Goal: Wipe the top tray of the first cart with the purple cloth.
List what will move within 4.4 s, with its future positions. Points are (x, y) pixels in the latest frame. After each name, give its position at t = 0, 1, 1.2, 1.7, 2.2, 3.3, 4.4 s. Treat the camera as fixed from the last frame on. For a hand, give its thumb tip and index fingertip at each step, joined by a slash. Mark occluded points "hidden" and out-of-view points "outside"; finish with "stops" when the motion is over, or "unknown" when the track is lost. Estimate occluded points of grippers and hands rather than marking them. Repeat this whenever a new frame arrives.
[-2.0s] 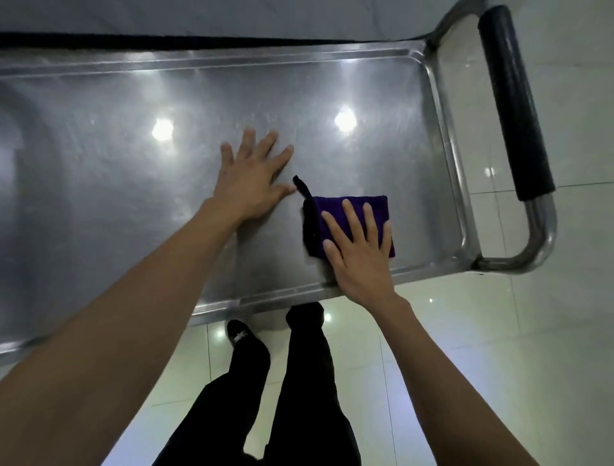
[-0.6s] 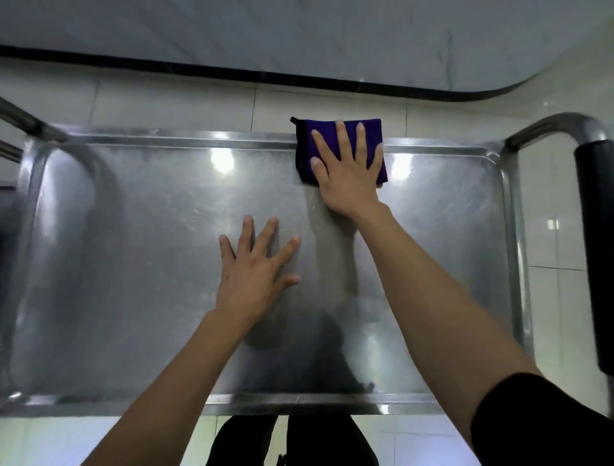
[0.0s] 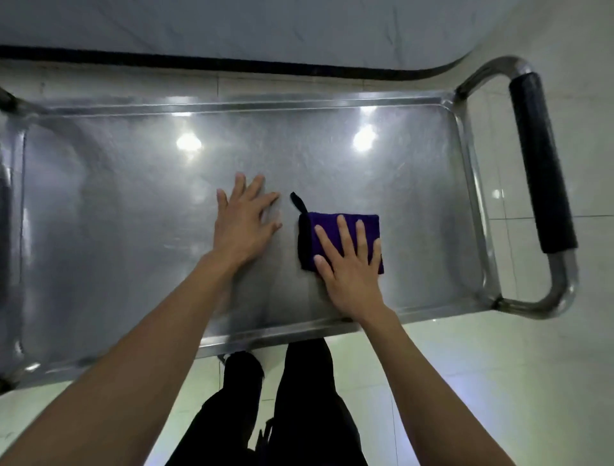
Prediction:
purple cloth: (341, 243) (300, 199) (282, 133) (279, 147) (276, 307) (230, 153) (207, 349)
left hand: (278, 221)/(274, 191) (256, 236)/(238, 202) (256, 235)/(239, 203) (251, 237)/(237, 201) (217, 256)/(217, 232) (184, 250)/(187, 235) (148, 264)/(157, 237)
right hand: (321, 255)/(325, 225) (279, 209)/(283, 181) (261, 141)/(263, 116) (259, 159)/(260, 132) (256, 323)/(261, 289) (209, 164)/(212, 134) (186, 369)/(195, 332)

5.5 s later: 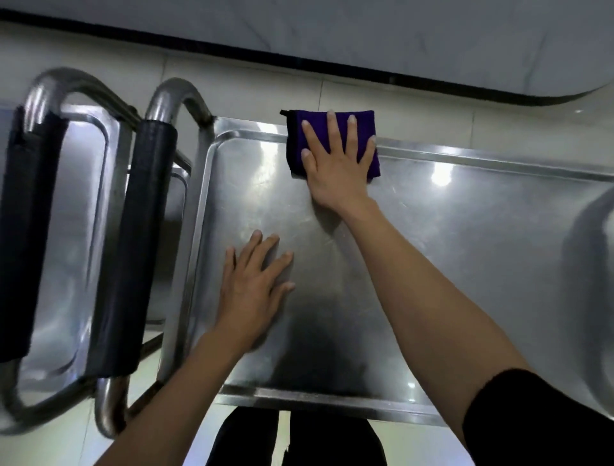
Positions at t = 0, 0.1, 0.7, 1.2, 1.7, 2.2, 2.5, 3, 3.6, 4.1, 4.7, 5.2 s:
purple cloth: (332, 143) (331, 141) (324, 286) (303, 366) (295, 386) (272, 388) (240, 398) (227, 374) (244, 243) (272, 166) (254, 160) (362, 208)
left hand: (286, 281)/(286, 253) (288, 279)/(287, 252) (257, 318)/(262, 302) (241, 400)/(242, 373) (264, 434)/(246, 405) (281, 450)/(267, 429) (289, 453)/(281, 430) (296, 407)/(286, 397) (324, 316)/(307, 302) (344, 302)/(309, 295) (342, 300)/(304, 289) (343, 301)/(307, 289)
right hand: (309, 151)/(313, 121) (307, 148)/(311, 118) (302, 296)/(307, 261) (292, 388)/(289, 351) (308, 401)/(289, 372) (283, 402)/(256, 378) (249, 407)/(216, 392) (238, 379)/(205, 369) (250, 247)/(223, 229) (269, 174)/(251, 149) (248, 168)/(232, 140) (358, 218)/(351, 186)

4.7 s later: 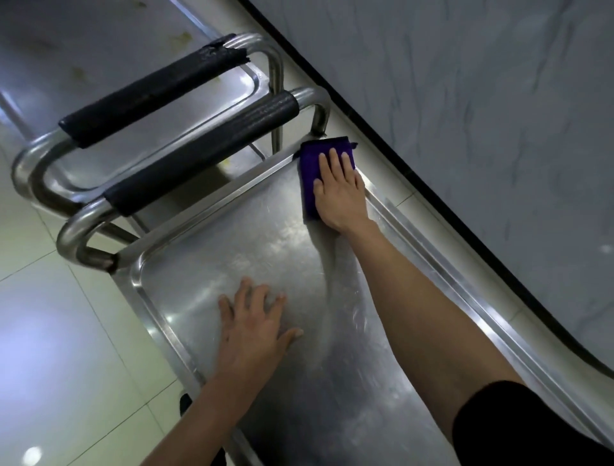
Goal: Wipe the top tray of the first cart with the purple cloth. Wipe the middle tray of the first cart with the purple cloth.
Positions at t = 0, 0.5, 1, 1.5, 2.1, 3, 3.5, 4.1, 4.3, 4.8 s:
purple cloth: (328, 178) (374, 272) (333, 391) (298, 438) outside (150, 436) (229, 364) (245, 343) (248, 340) (231, 321)
left hand: (299, 327)/(280, 294) (300, 329)/(281, 296) (264, 362)/(264, 341) (210, 459)/(228, 438) outside (73, 406)/(99, 388) (171, 339)/(189, 326) (182, 317)/(194, 308) (183, 315)/(195, 304) (182, 316)/(195, 303)
right hand: (320, 178)/(326, 155) (366, 276)/(380, 250) (306, 398)/(339, 372) outside/(307, 434) outside (140, 451)/(164, 431) (221, 371)/(238, 363) (239, 344)/(252, 329) (242, 341)/(253, 324) (222, 321)/(237, 307)

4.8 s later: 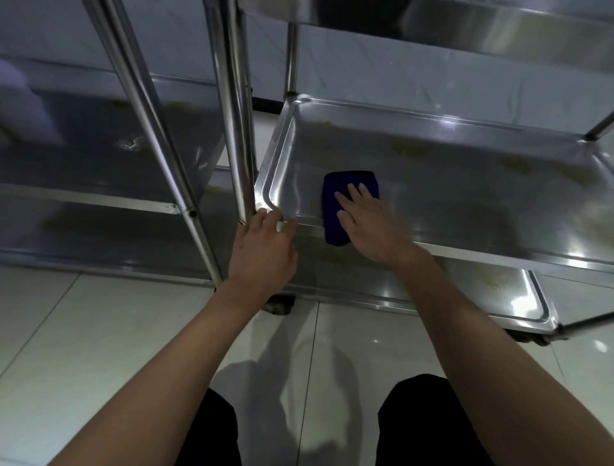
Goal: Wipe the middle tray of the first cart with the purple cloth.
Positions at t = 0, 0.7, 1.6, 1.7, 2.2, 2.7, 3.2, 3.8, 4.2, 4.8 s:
purple cloth: (349, 206) (289, 190) (479, 225) (499, 229) (515, 235) (378, 198) (293, 174) (404, 188) (512, 214) (459, 198)
left hand: (289, 245)/(290, 220) (274, 253)/(274, 223) (406, 234)/(389, 244) (406, 237)/(389, 245) (360, 227)/(349, 226) (323, 231)/(311, 233) (317, 236)/(305, 224) (347, 236)/(337, 235) (409, 232)/(396, 221) (338, 219)/(335, 209)
right hand: (342, 209)/(341, 190) (286, 200)/(277, 179) (476, 236)/(468, 217) (495, 241)/(489, 226) (508, 242)/(503, 219) (365, 200)/(363, 178) (279, 181)/(273, 161) (397, 190)/(390, 172) (501, 215)/(501, 195) (446, 198)/(444, 179)

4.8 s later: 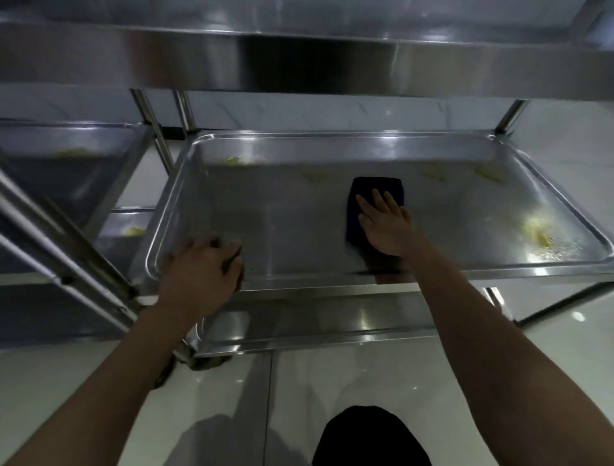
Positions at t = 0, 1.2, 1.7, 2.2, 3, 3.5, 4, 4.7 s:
purple cloth: (375, 212) (307, 192) (433, 208) (334, 210) (200, 209) (370, 242) (373, 249) (481, 239)
left hand: (238, 258)/(240, 246) (236, 258)/(240, 253) (273, 251)/(275, 251) (226, 262)/(226, 261) (213, 271)/(211, 251) (238, 277)/(217, 265) (232, 279)/(218, 264) (444, 266)/(440, 269)
right hand: (361, 214)/(359, 194) (297, 197)/(294, 180) (421, 210)/(420, 191) (321, 215)/(314, 197) (191, 217)/(182, 202) (364, 249)/(358, 231) (367, 254)/(365, 233) (482, 245)/(467, 223)

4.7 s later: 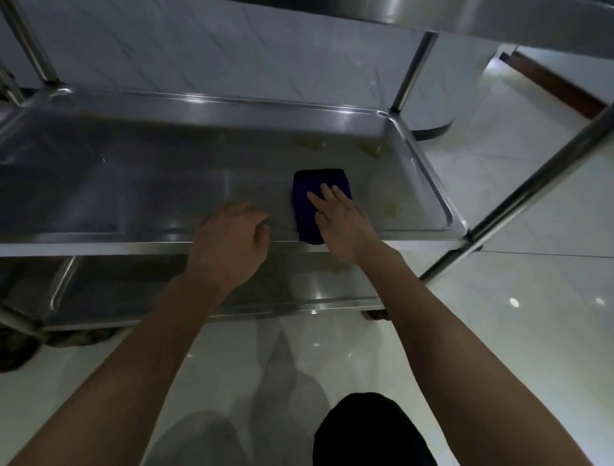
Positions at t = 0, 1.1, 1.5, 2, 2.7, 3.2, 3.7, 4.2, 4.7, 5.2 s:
purple cloth: (321, 205) (442, 236) (341, 212) (239, 183) (399, 210) (435, 216) (321, 187) (250, 173) (395, 182) (427, 207)
left hand: (261, 226)/(263, 230) (258, 239)/(247, 227) (254, 240)/(233, 237) (239, 242)/(227, 232) (326, 232)/(315, 216) (321, 230)/(310, 216) (255, 223)/(244, 213) (250, 224)/(239, 209) (338, 235)/(332, 228) (341, 238)/(333, 224)
right hand: (319, 210)/(312, 189) (437, 248)/(435, 241) (329, 211)/(332, 186) (228, 189)/(219, 171) (395, 205)/(390, 189) (427, 212)/(421, 196) (309, 188)/(307, 167) (244, 174)/(235, 158) (390, 178)/(386, 161) (417, 203)/(414, 183)

